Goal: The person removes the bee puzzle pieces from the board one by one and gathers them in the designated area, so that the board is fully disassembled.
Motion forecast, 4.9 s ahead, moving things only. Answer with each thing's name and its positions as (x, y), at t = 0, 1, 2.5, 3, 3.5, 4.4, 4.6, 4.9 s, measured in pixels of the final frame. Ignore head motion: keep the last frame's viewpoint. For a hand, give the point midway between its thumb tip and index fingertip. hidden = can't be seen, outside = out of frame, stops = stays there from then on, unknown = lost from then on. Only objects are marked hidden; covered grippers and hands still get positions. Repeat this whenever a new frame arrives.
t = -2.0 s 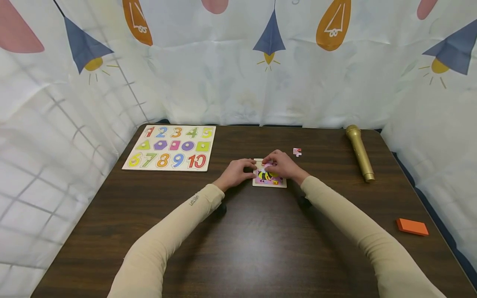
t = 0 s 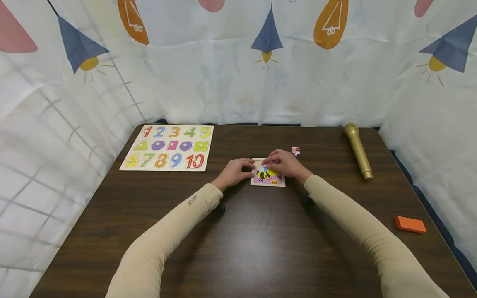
pink jigsaw edge piece: (268, 164) (296, 151) (307, 152) stops
right hand: (259, 166) (290, 150) (303, 152) (302, 151) (302, 151) (299, 148) (286, 153) (272, 165)

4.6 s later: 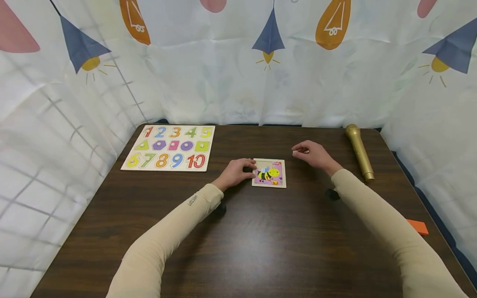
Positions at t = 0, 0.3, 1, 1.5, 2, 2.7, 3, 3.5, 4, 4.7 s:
right hand: (288, 153) (273, 165) (269, 168) (269, 170) (269, 170) (269, 170) (269, 170) (269, 170) (269, 169) (269, 166)

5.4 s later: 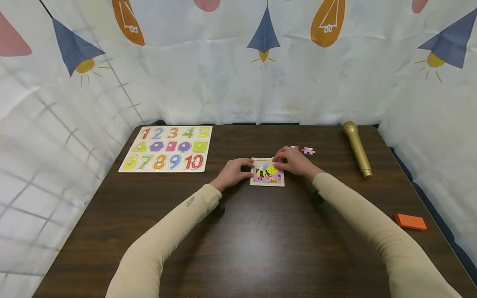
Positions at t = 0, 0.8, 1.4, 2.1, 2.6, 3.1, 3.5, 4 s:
pink jigsaw corner piece: (277, 162) (301, 147) (323, 150) stops
right hand: (267, 165) (296, 149) (317, 151) (317, 154) (317, 154) (313, 151) (281, 151) (253, 164)

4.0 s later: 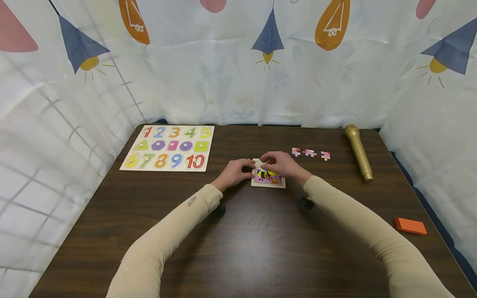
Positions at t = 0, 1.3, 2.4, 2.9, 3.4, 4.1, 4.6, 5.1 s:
jigsaw piece with pale bee wing: (258, 172) (259, 172) (260, 171) (260, 171) (259, 171) (260, 171) (261, 169) (279, 159)
right hand: (255, 165) (253, 173) (252, 173) (251, 173) (251, 173) (250, 173) (251, 171) (270, 160)

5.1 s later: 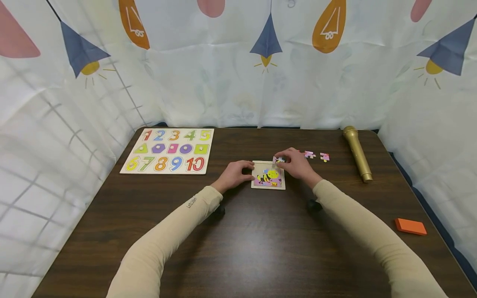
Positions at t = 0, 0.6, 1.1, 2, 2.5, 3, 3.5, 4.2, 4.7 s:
jigsaw piece with pale bee wing: (279, 161) (296, 163) stops
right hand: (270, 162) (290, 163) (289, 163) (288, 164) (289, 163) (288, 162) (267, 165) (263, 168) (262, 171)

